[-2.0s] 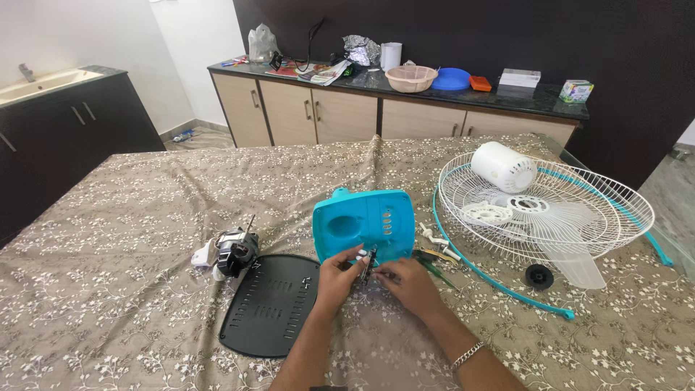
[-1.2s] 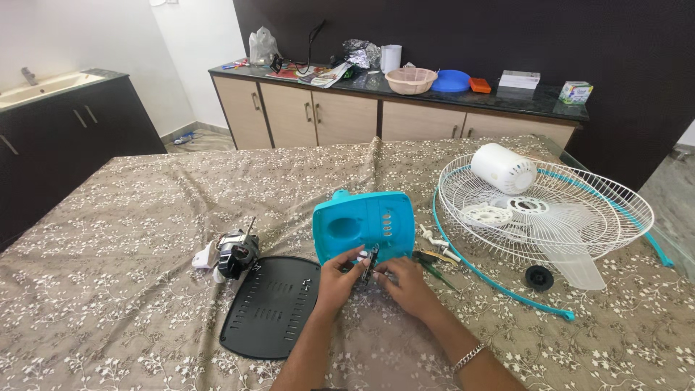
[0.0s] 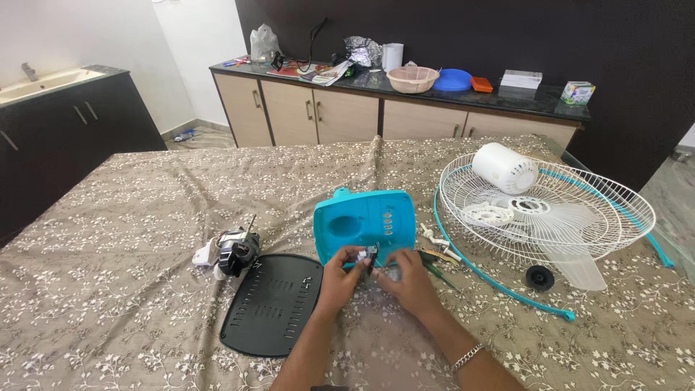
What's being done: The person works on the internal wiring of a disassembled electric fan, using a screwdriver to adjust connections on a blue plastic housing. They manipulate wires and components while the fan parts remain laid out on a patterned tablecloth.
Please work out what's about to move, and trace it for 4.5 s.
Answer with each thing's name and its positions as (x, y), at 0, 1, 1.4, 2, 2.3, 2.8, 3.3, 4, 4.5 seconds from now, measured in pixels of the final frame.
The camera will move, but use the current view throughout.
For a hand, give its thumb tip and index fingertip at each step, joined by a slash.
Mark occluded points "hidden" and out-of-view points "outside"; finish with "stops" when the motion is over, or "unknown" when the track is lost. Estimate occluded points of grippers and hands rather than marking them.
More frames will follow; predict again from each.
black fan switch block: (371, 258) (374, 263) (375, 262) (384, 254) (385, 247) (396, 234) stops
white wired capacitor: (363, 258) (364, 290) (364, 286) (368, 281) (369, 281) (381, 262) stops
left hand: (367, 261)/(363, 252) (363, 258)/(365, 246) (365, 259)/(364, 253) (382, 278)/(364, 247) (365, 255)/(341, 240) (320, 224)/(317, 218) (319, 232)/(316, 222) (323, 231)/(311, 225) (303, 268)/(300, 264)
right hand: (376, 275)/(388, 265) (384, 268)/(381, 250) (382, 270)/(381, 263) (391, 261)/(392, 255) (392, 254)/(394, 250) (399, 239)/(401, 236) (398, 238)/(401, 236) (398, 249)/(407, 247) (385, 261)/(392, 259)

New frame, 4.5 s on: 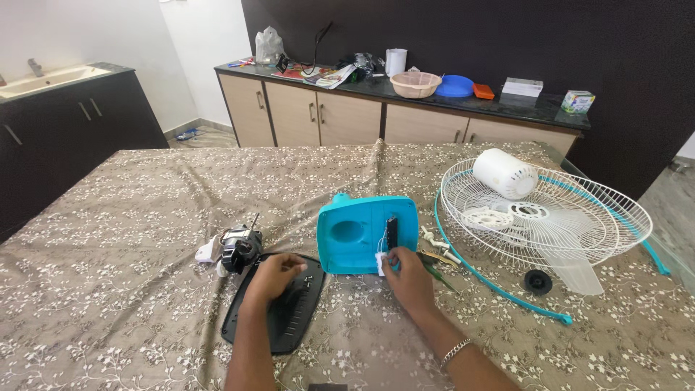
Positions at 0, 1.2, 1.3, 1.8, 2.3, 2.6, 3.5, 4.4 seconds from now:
small metal screw: hidden hidden hidden hidden hidden hidden (324, 260) (393, 245)
left hand: (304, 268)/(301, 263) (300, 279)/(298, 274) (298, 276)/(297, 274) (306, 278)/(299, 276) (310, 272)/(303, 273) (313, 288)/(306, 280) (323, 261)/(322, 262) (388, 253)/(391, 240)
right hand: (384, 262)/(392, 260) (377, 269)/(385, 267) (377, 269)/(385, 267) (377, 270)/(385, 268) (375, 271)/(384, 268) (375, 271)/(384, 269) (370, 274)/(373, 269) (400, 252)/(397, 244)

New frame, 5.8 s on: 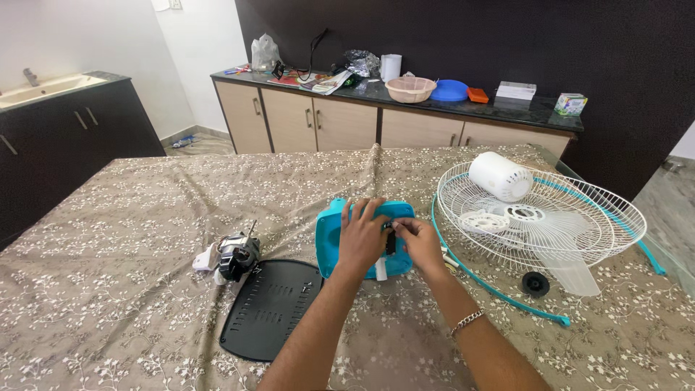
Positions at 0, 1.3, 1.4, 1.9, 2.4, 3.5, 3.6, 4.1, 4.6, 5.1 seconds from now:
green-handled screwdriver: hidden hidden hidden (429, 265) (447, 227) (411, 245) (411, 246) (411, 246) (410, 247) (405, 242)
right hand: (396, 224)/(393, 226) (419, 264)/(429, 256) (426, 281)/(432, 266) (432, 277)/(438, 262) (441, 232)/(440, 225) (402, 249)/(405, 233) (401, 249)/(404, 234) (400, 247)/(405, 233) (398, 248)/(402, 233) (403, 251)/(397, 232)

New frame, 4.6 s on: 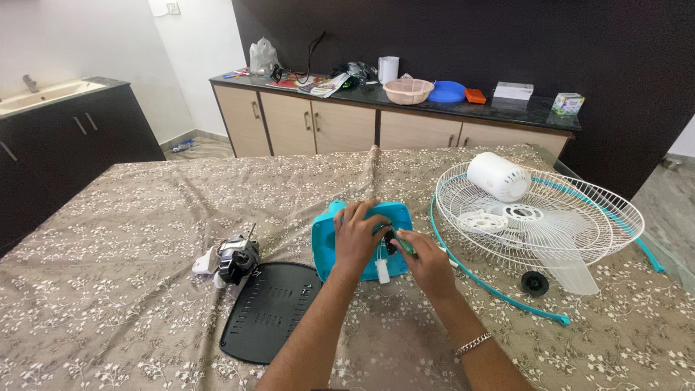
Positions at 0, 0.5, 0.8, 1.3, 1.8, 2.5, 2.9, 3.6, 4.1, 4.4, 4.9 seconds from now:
right hand: (395, 246)/(399, 232) (401, 250)/(394, 231) (398, 249)/(399, 231) (404, 254)/(396, 235) (403, 249)/(399, 227) (396, 249)/(385, 238) (396, 248)/(388, 235) (400, 250)/(394, 232) (397, 251)/(389, 236) (394, 249)/(389, 239) (397, 254)/(386, 241)

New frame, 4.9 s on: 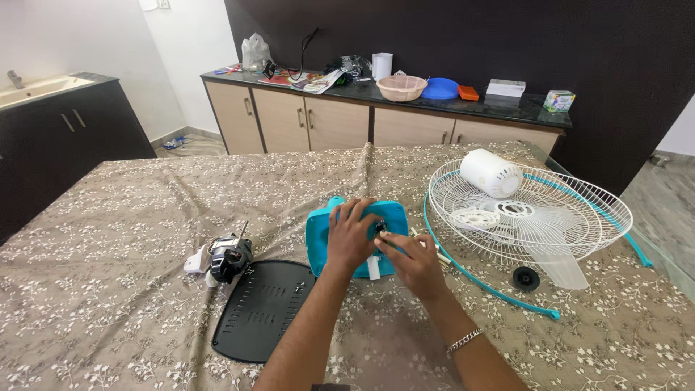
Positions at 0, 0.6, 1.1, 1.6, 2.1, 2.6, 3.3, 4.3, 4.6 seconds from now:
green-handled screwdriver: (392, 244) (387, 237) (393, 244) (412, 228) (390, 261) (391, 268) (408, 257) (395, 263) (402, 258)
left hand: (379, 234)/(378, 221) (379, 233)/(376, 221) (380, 237)/(378, 220) (383, 238)/(377, 218) (311, 227)/(307, 228) (298, 293)/(289, 284) (302, 290)/(294, 288) (378, 273)/(365, 256) (385, 278)/(359, 257)
right hand: (390, 254)/(380, 241) (395, 252)/(381, 239) (382, 244)/(391, 238) (403, 230)/(403, 222) (383, 265)/(389, 260) (382, 274)/(386, 263) (395, 255)/(395, 259) (384, 270)/(381, 269) (391, 260)/(391, 258)

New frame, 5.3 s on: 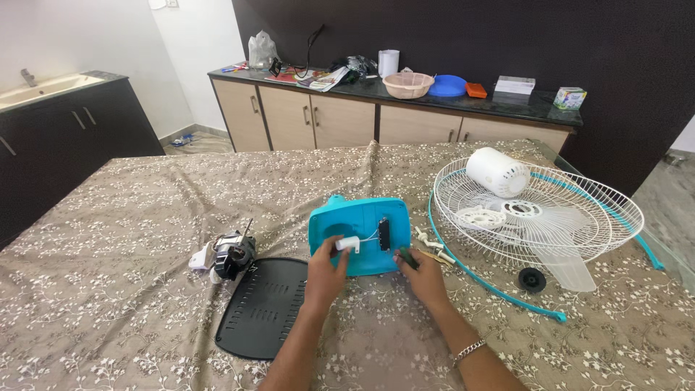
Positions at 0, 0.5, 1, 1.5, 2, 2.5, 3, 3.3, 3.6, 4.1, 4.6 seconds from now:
left hand: (349, 250)/(341, 237) (347, 256)/(353, 248) (383, 267)/(377, 256) (389, 267)/(376, 248) (388, 261)/(381, 250) stops

